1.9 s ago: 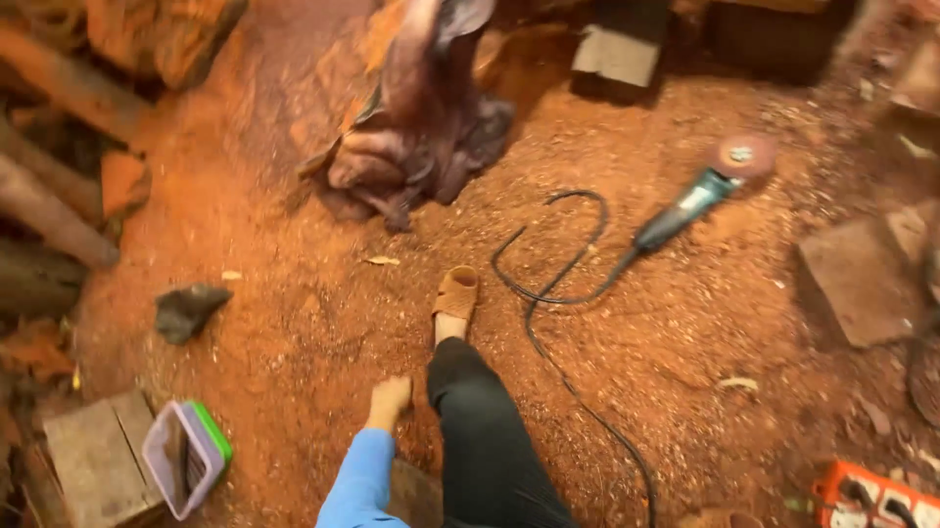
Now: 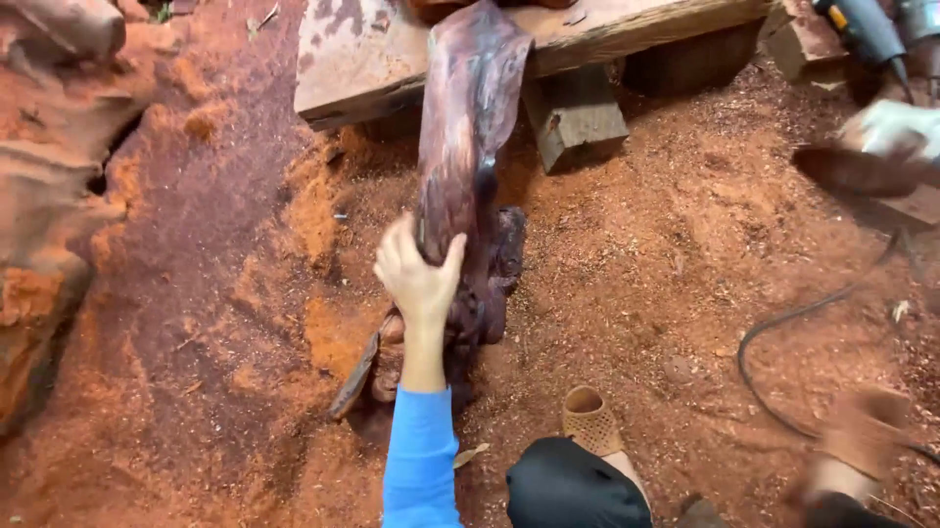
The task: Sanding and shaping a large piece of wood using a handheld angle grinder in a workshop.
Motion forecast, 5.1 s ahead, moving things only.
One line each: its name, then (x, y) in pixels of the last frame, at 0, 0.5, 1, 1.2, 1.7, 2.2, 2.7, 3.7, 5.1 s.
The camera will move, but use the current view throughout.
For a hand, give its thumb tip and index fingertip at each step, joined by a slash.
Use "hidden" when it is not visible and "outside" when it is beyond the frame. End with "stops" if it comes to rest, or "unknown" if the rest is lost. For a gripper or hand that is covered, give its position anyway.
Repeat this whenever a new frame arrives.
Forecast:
teal angle grinder with sanding disc: (896, 147) (675, 225) (640, 253) (646, 254) (659, 178) (574, 202) (502, 220) (527, 220) (575, 251)
long dark reddish carved wood piece: (455, 227) (457, 281) (457, 281) (457, 281) (405, 250) (418, 250) stops
left hand: (468, 238)/(414, 214) (686, 317)/(630, 285) (667, 337)/(632, 315) (668, 338)/(642, 317) (416, 329)/(383, 301) (414, 329)/(387, 313) (415, 334)/(389, 313) (428, 329)/(403, 312) (506, 402)/(426, 352)
right hand: (905, 181)/(913, 150) (632, 250)/(638, 238) (675, 209)/(609, 238) (673, 250)/(595, 244) (674, 196)/(634, 173) (564, 254)/(571, 212) (511, 267)/(516, 223) (540, 265)/(545, 216) (610, 291)/(585, 237)

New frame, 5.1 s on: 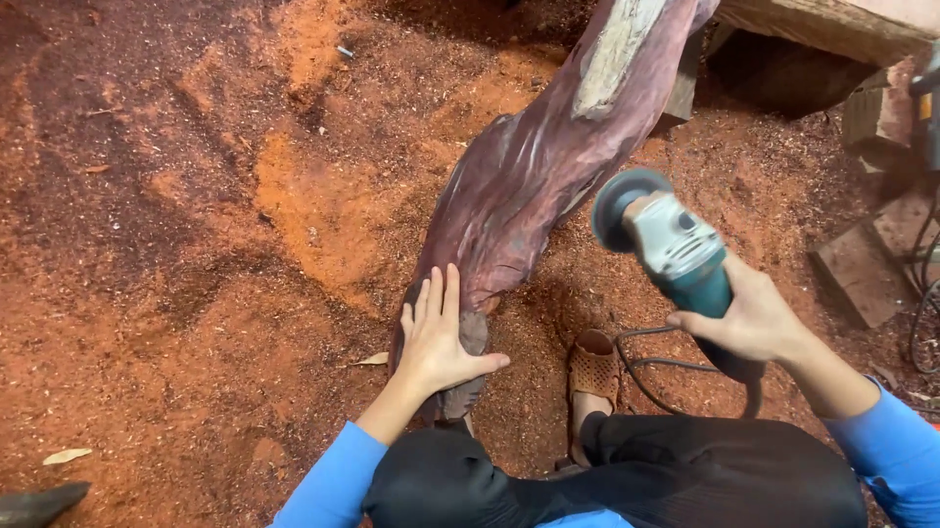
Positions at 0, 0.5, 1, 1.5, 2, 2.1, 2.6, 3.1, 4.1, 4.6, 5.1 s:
teal angle grinder with sanding disc: (693, 273) (619, 280) (635, 264) (664, 248) (674, 245) (650, 261) (681, 246) (677, 253) (631, 260) (626, 269) (637, 273)
long dark reddish carved wood piece: (529, 176) (522, 188) (526, 191) (530, 186) (535, 184) (534, 180) (535, 181) (516, 187) (554, 183) (557, 182) (564, 193)
left hand: (503, 364)/(449, 270) (515, 381)/(446, 280) (488, 360)/(449, 293) (482, 359)/(453, 304) (491, 363)/(456, 304) (492, 363)/(456, 306) (487, 365)/(457, 312) (493, 519)/(511, 509) (490, 370)/(430, 294) (496, 373)/(440, 291) (550, 410)/(535, 396)
right hand: (680, 326)/(687, 258) (631, 337)/(633, 277) (641, 311)/(650, 267) (664, 294)/(681, 245) (672, 294)/(691, 233) (659, 311)/(670, 260) (671, 290)/(700, 238) (679, 299)/(698, 250) (652, 303)/(660, 266) (650, 315)/(662, 283) (661, 321)/(668, 279)

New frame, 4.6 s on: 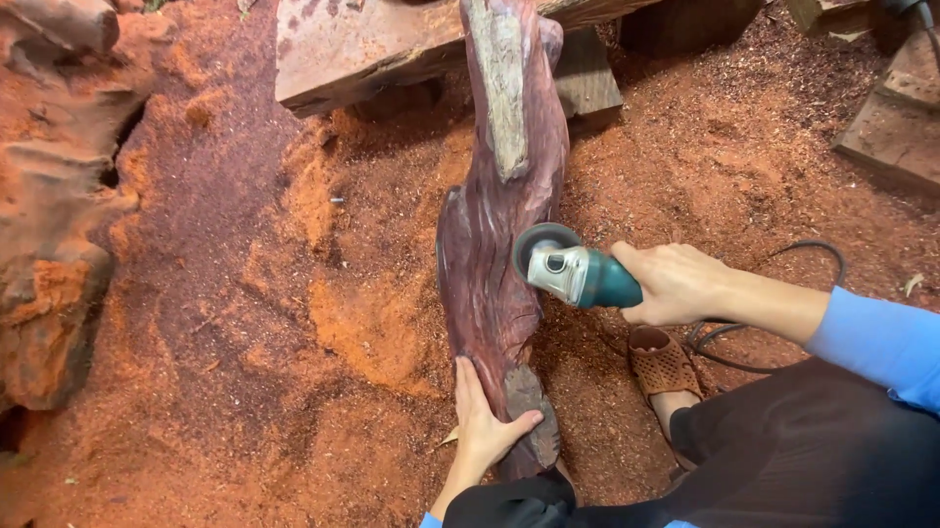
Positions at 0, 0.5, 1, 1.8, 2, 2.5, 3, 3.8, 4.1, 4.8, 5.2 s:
teal angle grinder with sanding disc: (592, 277) (606, 275) (611, 284) (606, 298) (620, 260) (604, 308) (602, 295) (608, 260) (608, 266) (612, 252) (597, 267)
long dark reddish carved wood piece: (496, 235) (485, 249) (485, 247) (481, 251) (479, 252) (484, 256) (480, 251) (486, 246) (487, 245) (487, 239) (484, 239)
left hand: (539, 416)/(462, 362) (588, 436)/(573, 427) (591, 435)/(577, 422) (591, 438)/(575, 424) (592, 439)/(578, 421) (595, 442)/(580, 425) (594, 441)/(579, 424) (584, 439)/(568, 422) (583, 434)/(567, 420) (581, 434)/(564, 417) (575, 428)/(565, 412)
right hand: (636, 308)/(632, 273) (648, 310)/(637, 267) (653, 318)/(640, 276) (655, 330)/(645, 297) (643, 313)/(646, 258) (638, 352)/(633, 307) (636, 339)/(633, 290) (622, 306)/(643, 248) (641, 303)/(637, 256) (645, 287)/(649, 246) (632, 305)/(637, 262)

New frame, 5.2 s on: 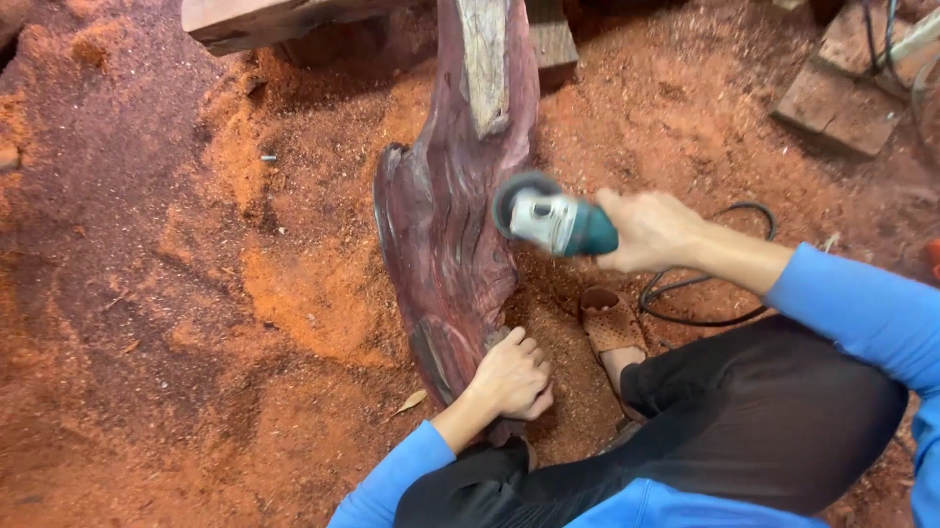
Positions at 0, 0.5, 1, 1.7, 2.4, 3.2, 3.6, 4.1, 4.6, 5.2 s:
teal angle grinder with sanding disc: (571, 226) (559, 242) (563, 237) (573, 205) (599, 169) (570, 185) (566, 132) (576, 123) (565, 138) (545, 137)
long dark reddish carved wood piece: (458, 194) (460, 195) (457, 191) (459, 195) (466, 194) (454, 195) (447, 167) (445, 210) (442, 201) (427, 201)
left hand: (549, 388)/(537, 373) (541, 391)/(530, 375) (542, 395)/(524, 381) (554, 394)/(535, 384) (563, 393)/(543, 384) (526, 408)/(513, 399) (499, 397)/(483, 342) (483, 419)/(441, 337) (484, 377)/(420, 323) (634, 263)/(599, 221)
right hand: (606, 264)/(610, 221) (597, 279)/(591, 232) (604, 263)/(595, 228) (612, 246)/(619, 208) (622, 222)/(633, 184) (604, 226)/(598, 177) (574, 183)/(582, 146) (587, 172)/(593, 123) (588, 185)/(592, 143) (562, 186)/(559, 134)

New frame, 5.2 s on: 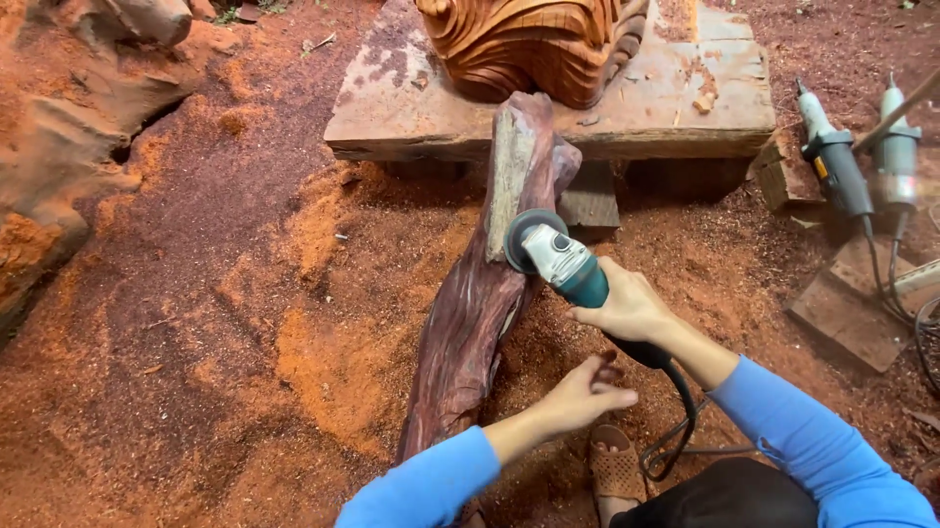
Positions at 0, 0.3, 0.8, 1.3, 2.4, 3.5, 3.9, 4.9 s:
teal angle grinder with sanding disc: (576, 274) (591, 259) (586, 266) (596, 236) (583, 268) (587, 294) (595, 299) (584, 265)
left hand: (634, 397)/(610, 355) (672, 353)/(640, 322) (671, 344)/(648, 323) (643, 329)/(635, 318) (660, 344)/(641, 329) (646, 357)/(625, 340) (648, 365)/(630, 344) (650, 351)/(634, 337)
right hand: (583, 316)/(588, 275) (565, 298)/(600, 267) (568, 305)/(595, 275) (573, 267)/(601, 248) (563, 301)/(588, 269) (573, 323)/(589, 303) (571, 319)/(591, 302) (558, 282)/(589, 217)

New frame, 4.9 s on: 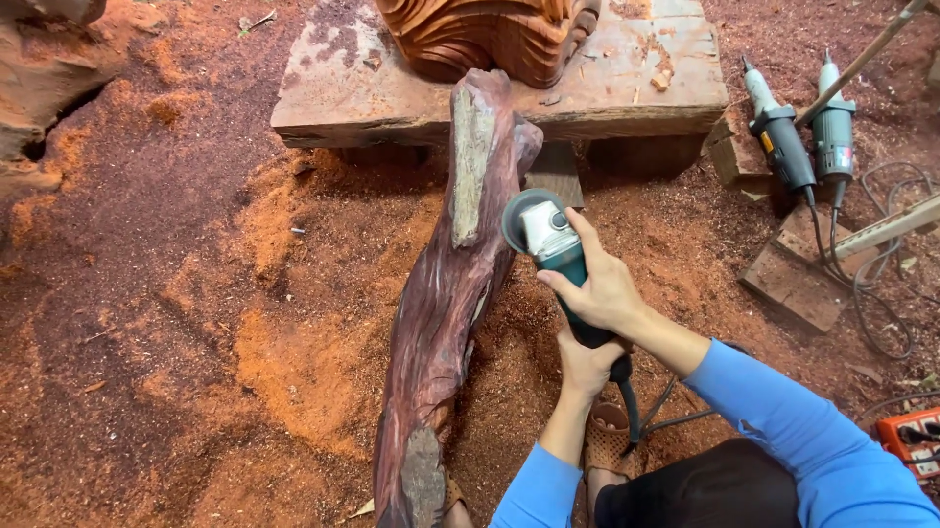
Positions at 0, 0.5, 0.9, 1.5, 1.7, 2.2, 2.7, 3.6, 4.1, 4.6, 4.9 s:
teal angle grinder with sanding disc: (561, 258) (564, 233) (561, 229) (555, 222) (558, 218) (564, 203) (555, 222) (550, 233) (554, 238) (560, 251) (567, 245)
left hand: (630, 341)/(614, 327) (614, 324)/(602, 309) (612, 317)/(600, 300) (609, 304)/(594, 288) (612, 306)/(597, 287) (611, 290)/(595, 275) (609, 301)/(594, 285) (615, 307)/(597, 290) (616, 313)/(593, 288) (625, 320)/(598, 299) (639, 323)/(612, 301)
right hand: (536, 277)/(564, 209) (542, 242)/(574, 181) (538, 237)/(572, 173) (529, 232)/(562, 168) (538, 226)/(572, 167) (545, 207)/(578, 156) (533, 225)/(565, 172) (530, 238)/(551, 183) (535, 245)/(557, 189) (536, 256)/(558, 204) (544, 254)/(575, 201)

